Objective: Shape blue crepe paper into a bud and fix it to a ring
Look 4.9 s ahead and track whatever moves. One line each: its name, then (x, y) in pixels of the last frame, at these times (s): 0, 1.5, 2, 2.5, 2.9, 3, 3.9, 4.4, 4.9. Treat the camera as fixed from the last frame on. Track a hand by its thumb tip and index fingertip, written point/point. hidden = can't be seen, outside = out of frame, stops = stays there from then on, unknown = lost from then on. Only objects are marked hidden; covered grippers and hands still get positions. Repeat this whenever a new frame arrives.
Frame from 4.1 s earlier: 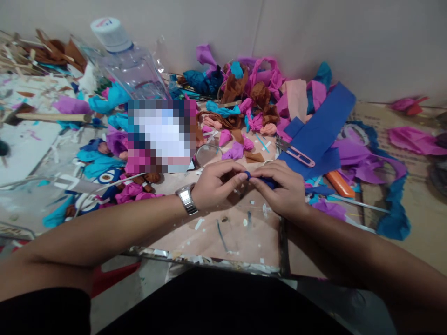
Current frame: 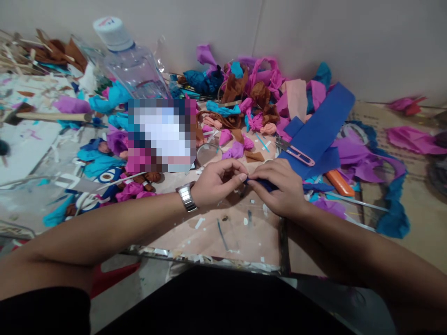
blue crepe paper piece: (260, 183) (258, 179) (258, 167) (251, 172) (254, 177) (251, 176) (255, 179) stops
left hand: (249, 178)/(246, 175) (250, 178)/(247, 170) (243, 165)/(238, 162) (246, 175)/(246, 168) (249, 179)/(249, 171) (250, 179)/(249, 172) (250, 179)/(250, 173) (251, 182)/(249, 172) (251, 185)/(256, 177)
right hand: (249, 182)/(249, 180) (251, 182)/(251, 175) (239, 200)/(234, 189) (259, 181)/(258, 176) (252, 181)/(253, 173) (251, 179)/(253, 177) (249, 178)/(252, 177) (249, 179)/(254, 177) (246, 181)/(255, 179)

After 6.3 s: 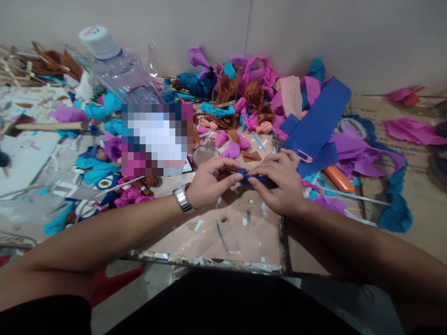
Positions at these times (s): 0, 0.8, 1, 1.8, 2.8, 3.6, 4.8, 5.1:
left hand: (245, 177)/(244, 170) (247, 181)/(246, 171) (244, 178)/(245, 168) (247, 181)/(251, 175) (242, 173)/(239, 167) (246, 183)/(243, 170) (246, 182)/(244, 173) (247, 186)/(244, 174)
right hand: (248, 177)/(249, 177) (247, 178)/(249, 176) (249, 176)/(249, 173) (248, 178)/(240, 171) (254, 176)/(250, 168) (245, 180)/(244, 173) (249, 179)/(250, 179) (248, 179)/(250, 180)

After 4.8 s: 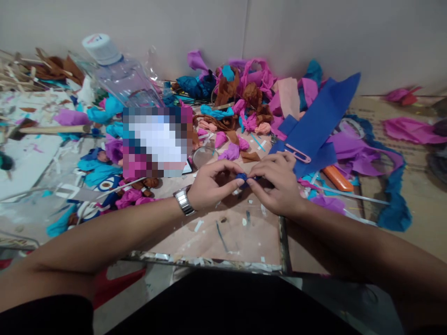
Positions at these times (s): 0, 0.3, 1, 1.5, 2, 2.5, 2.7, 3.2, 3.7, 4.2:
right hand: (248, 180)/(249, 180) (247, 179)/(249, 180) (248, 178)/(249, 178) (247, 179)/(250, 178) (247, 179)/(249, 178) (248, 180)/(240, 172) (250, 178)/(242, 171) (255, 174)/(249, 166) (247, 182)/(241, 172) (248, 179)/(250, 178)

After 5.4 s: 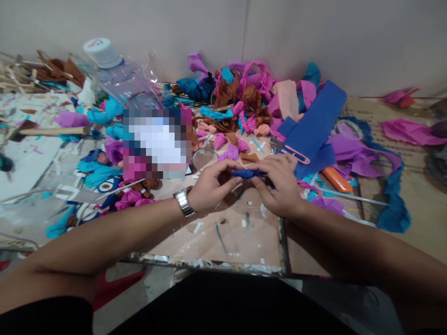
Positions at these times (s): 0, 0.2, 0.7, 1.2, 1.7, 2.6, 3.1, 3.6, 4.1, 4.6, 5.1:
blue crepe paper piece: (247, 173) (249, 173) (251, 171) (249, 173) (244, 182) (246, 179) (247, 180) (247, 181) (248, 180) (249, 177) (245, 181)
left hand: (244, 181)/(243, 170) (244, 180)/(242, 166) (244, 179)/(237, 163) (241, 178)/(240, 168) (247, 191)/(244, 171) (244, 183)/(243, 173) (244, 186)/(243, 173) (244, 184)/(248, 174) (244, 183)/(243, 164) (242, 178)/(241, 170) (246, 188)/(246, 178)
right hand: (253, 177)/(248, 169) (255, 175)/(251, 167) (258, 173)/(254, 165) (255, 174)/(252, 167) (246, 182)/(240, 175) (247, 179)/(249, 177) (244, 181)/(247, 177) (246, 180)/(249, 178) (248, 180)/(242, 173) (254, 180)/(251, 170) (243, 183)/(242, 176)

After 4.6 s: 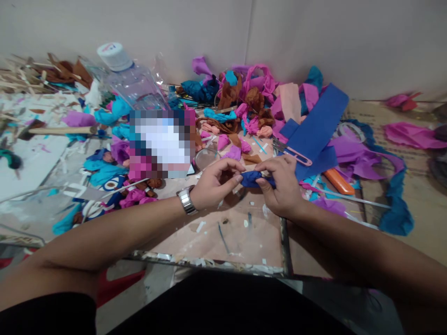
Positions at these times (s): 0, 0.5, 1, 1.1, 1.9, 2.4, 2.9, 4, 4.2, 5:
left hand: (245, 178)/(244, 171) (249, 189)/(249, 178) (244, 183)/(244, 173) (244, 183)/(244, 173) (245, 183)/(254, 179) (247, 189)/(253, 178) (245, 181)/(248, 174) (242, 173)/(233, 173) (241, 171)/(235, 173) (238, 171)/(236, 166)
right hand: (256, 180)/(254, 171) (246, 184)/(244, 177) (248, 183)/(251, 179) (248, 183)/(250, 181) (246, 185)/(250, 176) (248, 184)/(244, 176) (251, 180)/(252, 177) (259, 175)/(257, 164) (258, 176)/(256, 166) (258, 176)/(256, 168)

